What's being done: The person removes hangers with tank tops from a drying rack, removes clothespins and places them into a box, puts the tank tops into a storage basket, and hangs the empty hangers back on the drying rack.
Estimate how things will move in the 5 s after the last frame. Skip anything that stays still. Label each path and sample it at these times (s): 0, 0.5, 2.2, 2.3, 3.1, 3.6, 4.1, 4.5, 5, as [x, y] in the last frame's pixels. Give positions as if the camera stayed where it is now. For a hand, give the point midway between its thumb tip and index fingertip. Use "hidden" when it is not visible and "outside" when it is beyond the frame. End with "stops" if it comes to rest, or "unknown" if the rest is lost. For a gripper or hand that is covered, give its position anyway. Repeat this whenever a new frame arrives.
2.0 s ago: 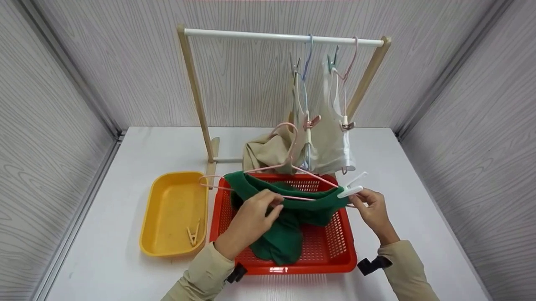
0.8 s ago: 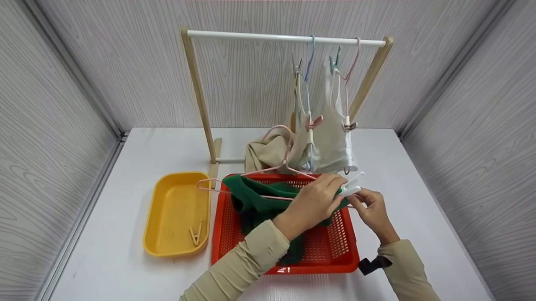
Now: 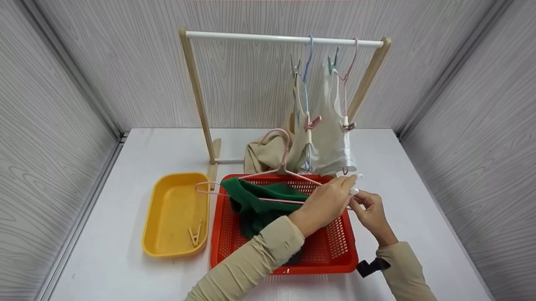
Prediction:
white clothespin: [356, 186] [357, 185] [358, 194] [358, 194] [342, 199] [322, 207] [298, 206] [282, 204] [263, 200]
green tank top: [266, 207] [267, 207] hidden [269, 209] [270, 210] [269, 212] [288, 230] [286, 224] [281, 220]
left hand: [350, 183] [354, 183] [358, 192] [357, 192] [343, 196] [325, 203] [302, 201] [286, 199] [264, 194]

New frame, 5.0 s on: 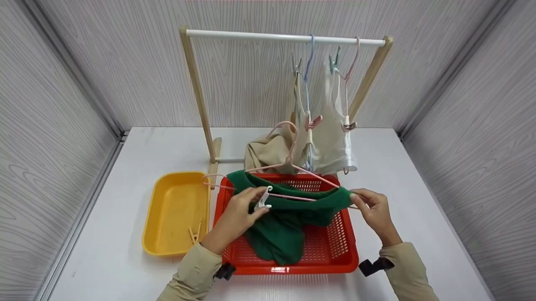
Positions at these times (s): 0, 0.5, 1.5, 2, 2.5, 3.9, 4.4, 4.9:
white clothespin: [264, 199] [249, 196] [216, 198] [202, 203] [189, 212] [179, 233] stops
left hand: [265, 193] [248, 194] [214, 198] [200, 201] [188, 210] [179, 219] [184, 200] [194, 185]

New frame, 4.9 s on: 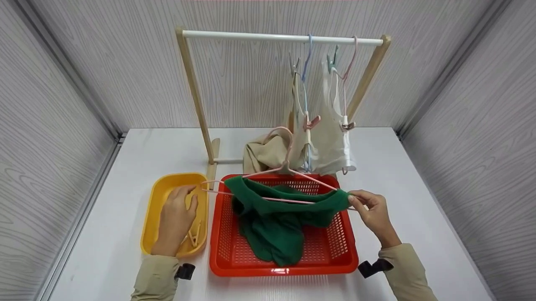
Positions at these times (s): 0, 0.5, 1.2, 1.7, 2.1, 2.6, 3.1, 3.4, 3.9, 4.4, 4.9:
pink hanger: [286, 171] [285, 172] [280, 175] [282, 176] [282, 175] [283, 177] [278, 182] [273, 180] [269, 178] [267, 178] [263, 172]
left hand: [193, 187] [206, 181] [228, 185] [227, 185] [227, 186] [230, 186] [238, 186] [233, 185] [229, 183] [226, 182] [224, 181]
right hand: [343, 193] [343, 193] [341, 194] [341, 195] [337, 193] [333, 193] [329, 193] [334, 191] [348, 187] [355, 187] [352, 191]

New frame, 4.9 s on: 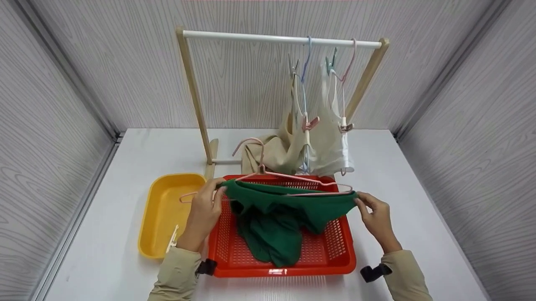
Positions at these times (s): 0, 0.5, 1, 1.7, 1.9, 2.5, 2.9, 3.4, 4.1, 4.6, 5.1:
pink hanger: [262, 173] [272, 175] [277, 179] [281, 184] [283, 184] [283, 184] [280, 182] [285, 182] [297, 180] [305, 177] [311, 174]
left hand: [223, 181] [233, 182] [238, 185] [241, 188] [243, 188] [243, 188] [241, 187] [238, 189] [232, 190] [227, 193] [224, 196]
right hand: [350, 193] [342, 204] [339, 215] [351, 198] [347, 195] [337, 200] [339, 200] [348, 197] [363, 195] [373, 192] [381, 189]

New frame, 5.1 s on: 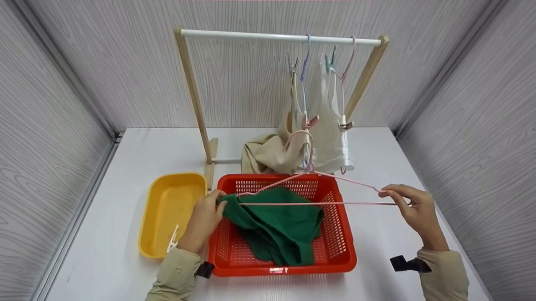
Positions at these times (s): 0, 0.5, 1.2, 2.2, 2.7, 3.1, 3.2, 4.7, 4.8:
pink hanger: [311, 172] [322, 159] [292, 154] [260, 124] [256, 98] [251, 79] [248, 77] [232, 78] [235, 76]
left hand: [224, 195] [232, 208] [243, 218] [244, 215] [243, 213] [246, 211] stops
right hand: [381, 187] [389, 183] [361, 179] [330, 164] [319, 145] [306, 131] [302, 129] [259, 136] [259, 137]

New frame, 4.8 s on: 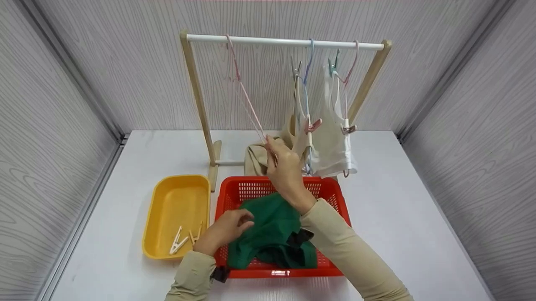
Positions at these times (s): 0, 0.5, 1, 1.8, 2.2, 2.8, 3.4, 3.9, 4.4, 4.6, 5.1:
left hand: [250, 217] [250, 218] [251, 218] [252, 217] [253, 216] [253, 217] [254, 216] [255, 215] [269, 198] [275, 188] unknown
right hand: [262, 140] [264, 147] [280, 146] [308, 140] [307, 137] [310, 134] [321, 133] [323, 133] [325, 135] [324, 137] unknown

